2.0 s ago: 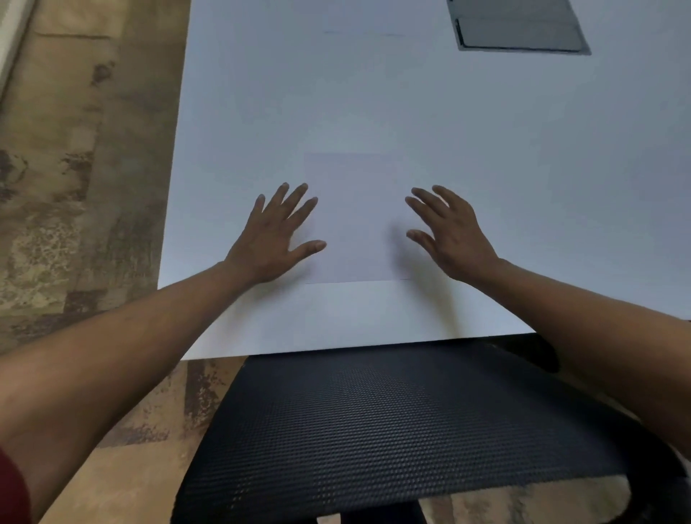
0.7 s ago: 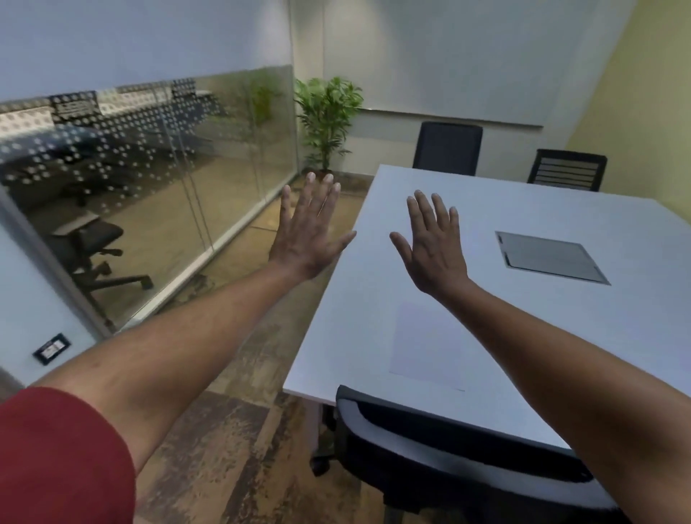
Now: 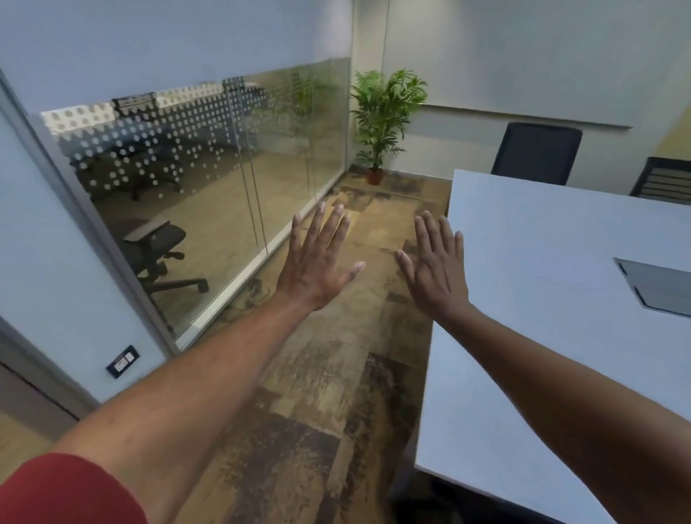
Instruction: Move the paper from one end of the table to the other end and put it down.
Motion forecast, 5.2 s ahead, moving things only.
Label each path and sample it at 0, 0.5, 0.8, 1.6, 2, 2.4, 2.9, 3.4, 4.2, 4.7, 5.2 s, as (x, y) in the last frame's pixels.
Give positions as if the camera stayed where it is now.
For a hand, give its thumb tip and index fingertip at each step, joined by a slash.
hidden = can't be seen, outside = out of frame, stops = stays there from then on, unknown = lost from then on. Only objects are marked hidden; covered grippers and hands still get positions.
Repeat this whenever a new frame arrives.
white paper sheet: (561, 270) (561, 270) (561, 270) (561, 270) (561, 270) (561, 270) (561, 270) (561, 270) (559, 271) (559, 269) (565, 252)
left hand: (360, 261)/(343, 213) (341, 232)/(330, 197) (353, 184)/(342, 155) (431, 155)/(436, 136) (490, 185)/(506, 171) (520, 215)/(541, 209) (532, 238)/(548, 247) (525, 251)/(547, 259) (526, 250)/(546, 258) (525, 250)/(546, 258) (573, 226)/(571, 234)
right hand: (401, 247)/(420, 218) (375, 222)/(392, 202) (384, 182)/(400, 167) (448, 159)/(467, 156) (507, 192)/(528, 196) (538, 227)/(559, 235) (549, 263)/(567, 272) (578, 272)/(594, 281) (585, 277)/(606, 284) (563, 267)/(574, 278) (568, 252)/(576, 256)

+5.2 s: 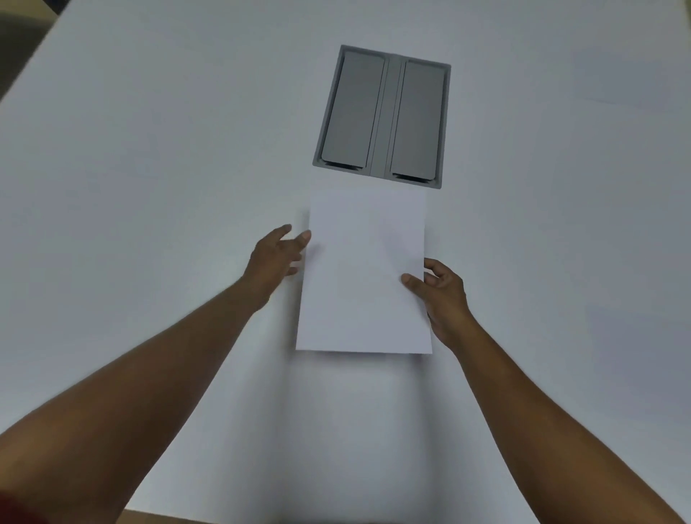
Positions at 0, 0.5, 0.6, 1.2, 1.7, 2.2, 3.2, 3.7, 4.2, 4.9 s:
white paper sheet: (365, 268) (313, 335) (283, 352) outside outside outside outside outside outside outside
left hand: (307, 232)/(293, 227) (241, 255)/(249, 251) (195, 275)/(207, 269) outside unknown
right hand: (402, 279)/(407, 266) (359, 385)/(355, 362) (340, 404)/(335, 383) outside outside outside outside outside outside outside

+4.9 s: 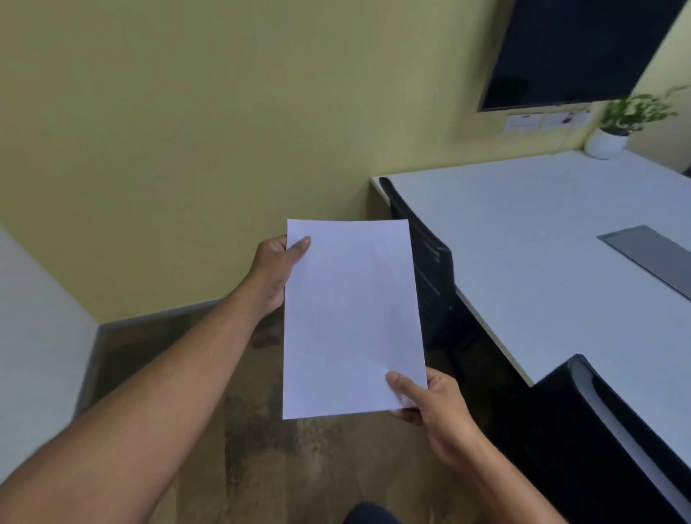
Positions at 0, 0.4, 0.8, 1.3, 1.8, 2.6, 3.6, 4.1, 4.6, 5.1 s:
white paper sheet: (352, 316) (373, 239) (401, 190) (446, 182) (480, 190) (480, 240) (468, 248) stops
left hand: (310, 243)/(317, 247) (348, 177)/(353, 182) (386, 135)/(390, 139) (442, 124)/(445, 126) (485, 138)/(487, 142) (466, 207)/(469, 207) (446, 222)/(455, 221) (443, 222)/(460, 221) stops
right hand: (391, 374)/(390, 375) (395, 271)/(395, 275) (411, 212)/(411, 210) (434, 186)/(438, 191) (464, 190)/(467, 193) (470, 235)/(470, 236) (472, 248)/(477, 254) (462, 245)/(477, 251) stops

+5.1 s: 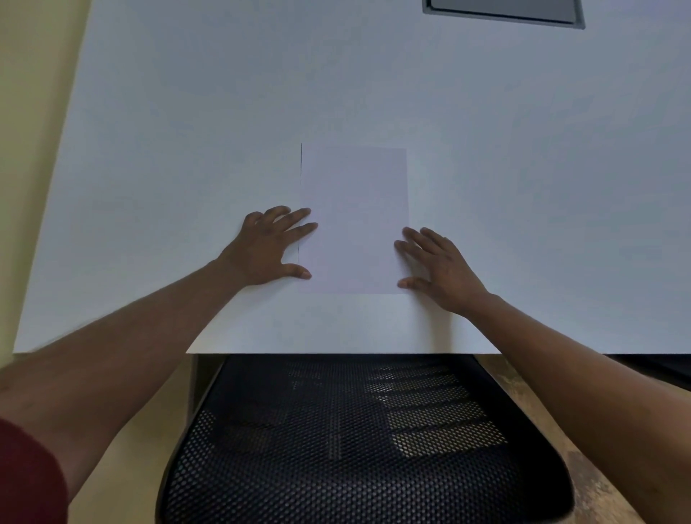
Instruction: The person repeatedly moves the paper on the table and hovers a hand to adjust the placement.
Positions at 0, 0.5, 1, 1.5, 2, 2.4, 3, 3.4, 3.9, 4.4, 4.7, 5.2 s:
left hand: (312, 272)/(312, 220) (312, 272)/(311, 220) (321, 257)/(311, 202) (312, 287)/(308, 232) (316, 292)/(311, 240) (316, 286)/(310, 234) (357, 193)/(332, 111) (472, 82)/outside unknown
right hand: (400, 278)/(403, 240) (400, 279)/(403, 240) (413, 243)/(416, 205) (398, 289)/(406, 237) (398, 288)/(404, 239) (398, 280)/(407, 230) (448, 169)/(467, 105) (620, 28)/outside unknown

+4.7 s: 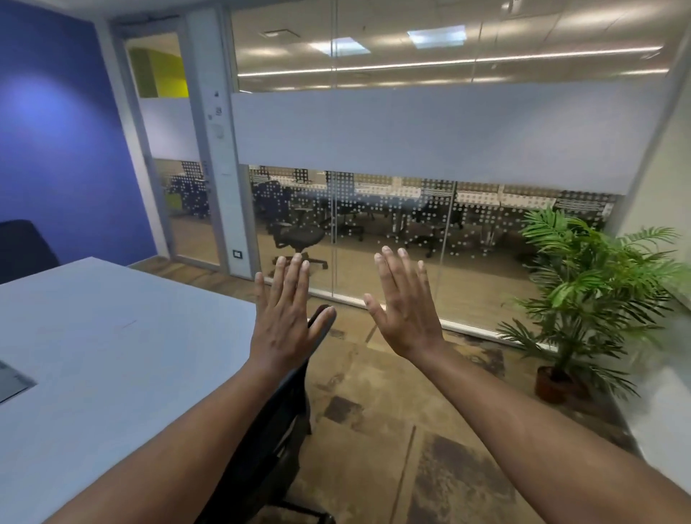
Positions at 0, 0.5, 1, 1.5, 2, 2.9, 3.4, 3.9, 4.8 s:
left hand: (330, 307)/(303, 263) (369, 252)/(348, 219) (360, 227)/(345, 206) (361, 220)/(349, 203) (339, 210)/(325, 197) (246, 216)/(230, 210) (202, 231)/(184, 228) (153, 262)/(133, 266) (112, 313)/(92, 327)
right hand: (367, 294)/(381, 256) (401, 257)/(412, 227) (378, 225)/(386, 207) (374, 216)/(377, 201) (346, 206)/(346, 195) (253, 210)/(245, 202) (205, 226)/(190, 220) (158, 255)/(140, 253) (104, 312)/(84, 319)

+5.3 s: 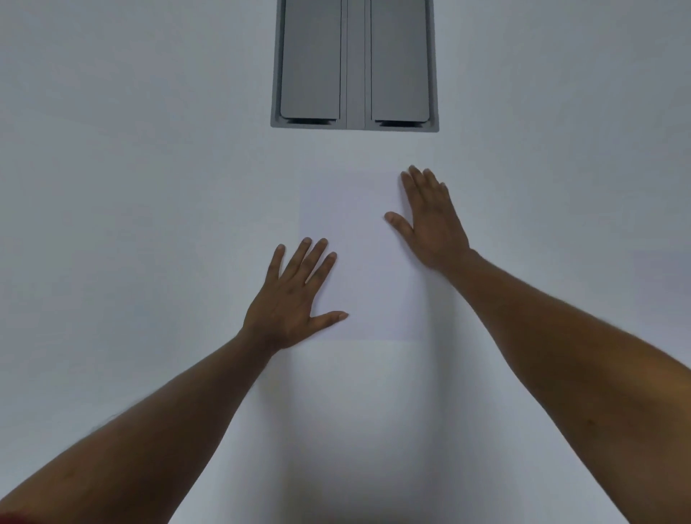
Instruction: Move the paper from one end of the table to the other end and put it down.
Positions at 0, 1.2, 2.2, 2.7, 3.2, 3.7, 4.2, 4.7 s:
white paper sheet: (362, 254) (361, 260) outside outside outside outside outside hidden
left hand: (342, 308)/(328, 250) (315, 233)/(287, 213) outside outside unknown
right hand: (392, 211)/(411, 175) (405, 264)/(405, 244) outside/(33, 503) outside outside outside outside unknown

